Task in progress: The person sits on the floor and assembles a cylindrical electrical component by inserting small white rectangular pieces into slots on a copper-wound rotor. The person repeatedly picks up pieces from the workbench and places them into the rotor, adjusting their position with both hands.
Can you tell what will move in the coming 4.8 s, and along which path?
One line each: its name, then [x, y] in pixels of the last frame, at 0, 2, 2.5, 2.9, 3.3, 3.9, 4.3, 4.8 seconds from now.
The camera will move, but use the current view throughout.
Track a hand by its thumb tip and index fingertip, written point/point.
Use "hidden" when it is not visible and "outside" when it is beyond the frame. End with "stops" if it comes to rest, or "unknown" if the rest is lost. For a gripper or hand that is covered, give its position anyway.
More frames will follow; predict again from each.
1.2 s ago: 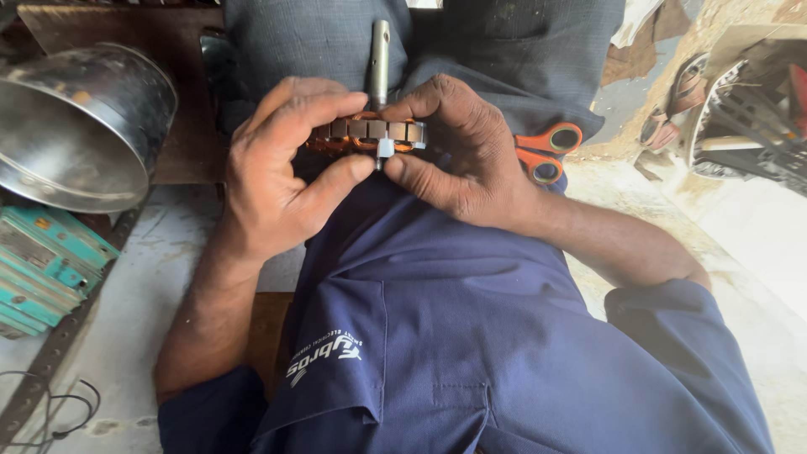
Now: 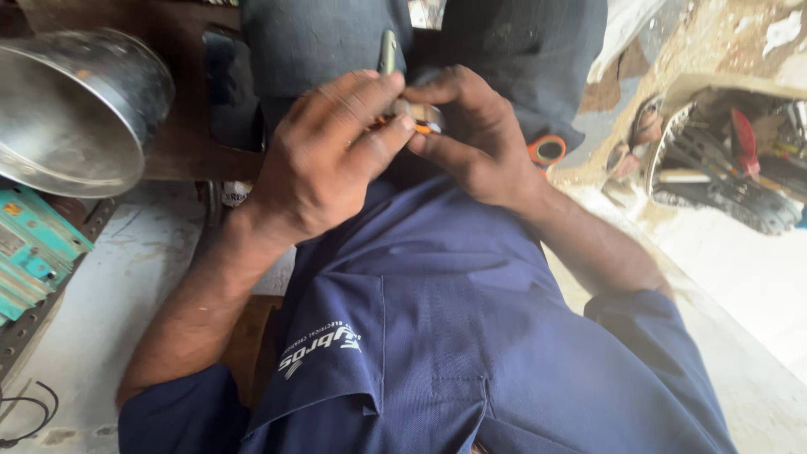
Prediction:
copper-wound rotor with metal shaft: [393, 116] [384, 152] [365, 167] [379, 136] [375, 130] stops
small white rectangular piece: hidden hidden [287, 144] [333, 142] [369, 140] [383, 143] [384, 135] [378, 136]
right hand: [412, 144]/[410, 103] [409, 164]/[400, 124] [389, 163]/[379, 123] [405, 136]/[394, 109] [395, 146]/[385, 114] [392, 147]/[394, 125] [390, 140]/[395, 122] [394, 139]/[390, 119]

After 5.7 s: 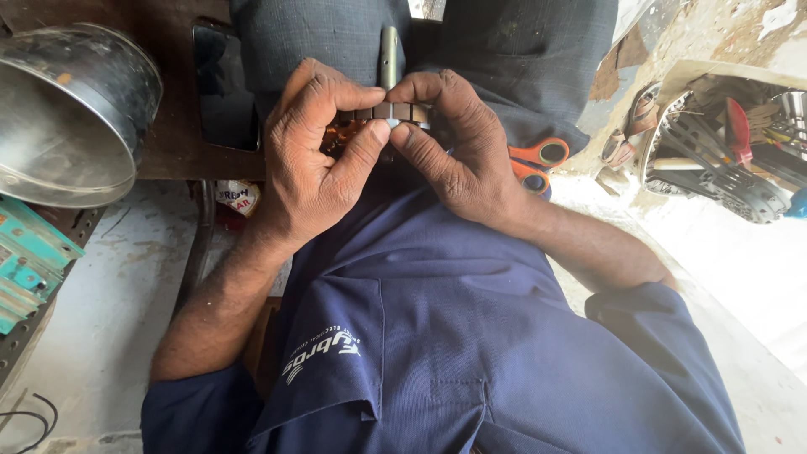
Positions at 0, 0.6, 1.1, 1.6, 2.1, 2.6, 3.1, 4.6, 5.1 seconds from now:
copper-wound rotor with metal shaft: [381, 116] [380, 143] [378, 127] [405, 110] [390, 120] [390, 129] [387, 140] [368, 144] [373, 145]
small white rectangular piece: [392, 121] [394, 144] [387, 122] hidden hidden hidden hidden hidden hidden
left hand: [384, 118]/[374, 100] [387, 144]/[371, 134] [382, 131]/[369, 125] [391, 102]/[401, 86] [379, 132]/[377, 102] [395, 139]/[368, 119] [341, 97]/[338, 69] outside unknown
right hand: [398, 135]/[396, 100] [402, 163]/[397, 121] [393, 147]/[391, 116] [422, 128]/[409, 71] [416, 143]/[406, 106] [401, 146]/[409, 119] [414, 120]/[401, 93] [398, 139]/[386, 108] [410, 123]/[395, 95]

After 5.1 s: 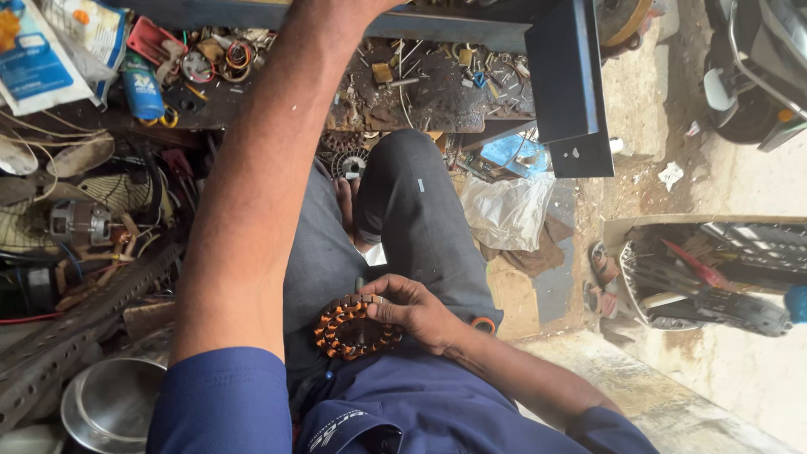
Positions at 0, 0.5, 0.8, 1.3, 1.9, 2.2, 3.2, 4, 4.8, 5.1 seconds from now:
copper-wound rotor with metal shaft: [357, 327] [348, 330] [349, 347] [372, 344] [372, 344] [372, 344] [372, 344] [372, 344] [372, 344] [371, 326]
orange-handled scissors: [480, 327] [480, 327] [480, 327] [464, 341] [444, 310] [413, 331] [454, 302] [489, 313] stops
small white rectangular piece: hidden hidden hidden hidden [395, 293] [388, 299] [381, 293] [401, 297] [399, 297] [382, 312]
right hand: [370, 308]/[360, 293] [367, 341]/[357, 314] [363, 382]/[349, 355] [463, 346]/[463, 327] [457, 338]/[441, 302] [415, 366]/[400, 308] [458, 339]/[446, 310] [409, 309]/[405, 298] [414, 309]/[408, 302] [384, 332]/[385, 289]

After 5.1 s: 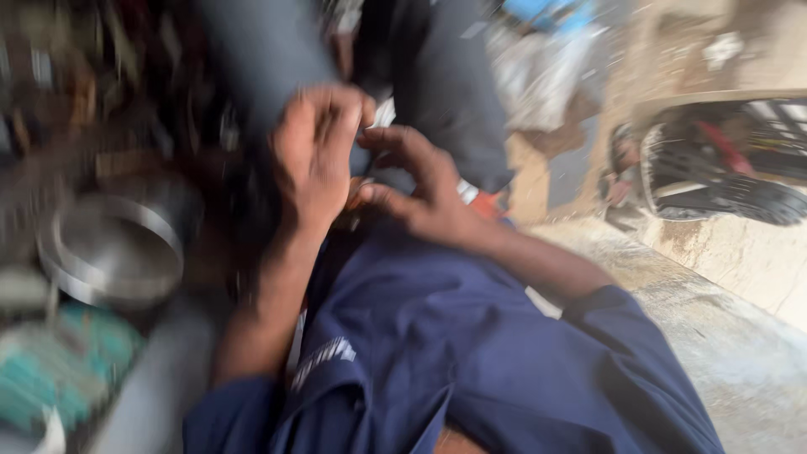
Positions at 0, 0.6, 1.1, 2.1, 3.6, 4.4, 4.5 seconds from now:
copper-wound rotor with metal shaft: [357, 195] [343, 190] [337, 188] stops
small white rectangular piece: [369, 166] [329, 192] [336, 191] [333, 191] [339, 181] hidden hidden
left hand: [352, 117]/[353, 111] [333, 194]/[329, 191] [334, 196]/[331, 197] [344, 196]/[334, 192] [333, 181]/[322, 181] [317, 197]/[311, 180] [321, 203]/[314, 185]
right hand: [372, 192]/[373, 140] [359, 198]/[337, 171] [352, 198]/[340, 170] [344, 198]/[332, 172] [348, 187]/[335, 172] [346, 196]/[328, 167] [338, 201]/[329, 183]

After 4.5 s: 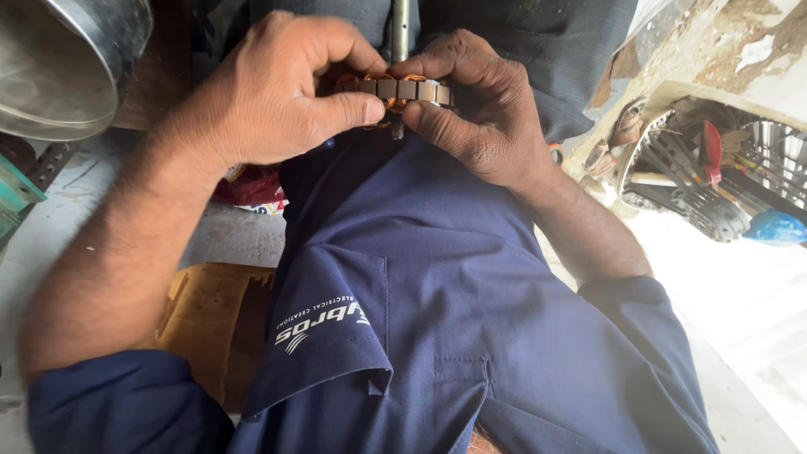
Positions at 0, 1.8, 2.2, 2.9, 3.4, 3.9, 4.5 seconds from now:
copper-wound rotor with metal shaft: [395, 93] [401, 130] [400, 131] [424, 152] stops
orange-handled scissors: [550, 173] [550, 173] [550, 173] [553, 204] [525, 169] [490, 144] [536, 141]
small white rectangular piece: hidden hidden hidden [512, 68] [540, 85] [527, 90] [516, 76]
left hand: [376, 105]/[375, 74] outside unknown
right hand: [406, 116]/[403, 84] [426, 121]/[422, 94] [421, 124]/[416, 97] [594, 241]/[594, 194] [532, 191]/[540, 165] [484, 203]/[504, 118] [529, 184]/[553, 144]

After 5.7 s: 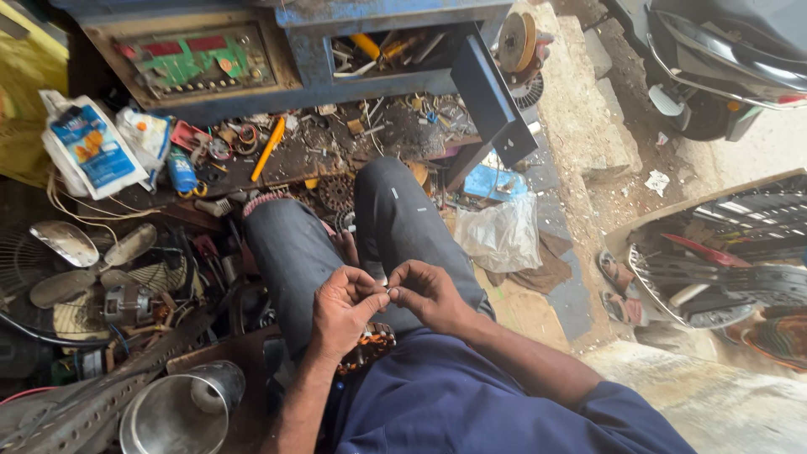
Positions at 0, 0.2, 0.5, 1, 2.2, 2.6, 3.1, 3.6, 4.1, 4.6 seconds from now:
copper-wound rotor with metal shaft: [367, 344] [367, 344] [367, 344] [361, 344] [364, 312] [348, 314] [352, 312] [356, 311] [346, 315] [349, 317]
small white rectangular piece: [387, 290] [386, 283] hidden hidden [349, 307] [345, 315] [350, 309] [352, 314] [349, 307] [344, 307]
left hand: [383, 293]/[372, 282] [384, 286]/[370, 276] [385, 288]/[369, 275] [344, 280]/[341, 272] [342, 313]/[341, 308] [343, 319]/[342, 317] [352, 313]/[349, 310] [346, 313]/[342, 298] [346, 312]/[337, 306] [337, 315]/[332, 308]
right hand: [392, 292]/[392, 289] [392, 285]/[391, 279] [394, 290]/[389, 282] [361, 328]/[357, 301] [373, 307]/[361, 296] [358, 315]/[353, 306] [360, 315]/[358, 303] [359, 314]/[354, 305] [352, 312]/[347, 302] [361, 320]/[345, 301]

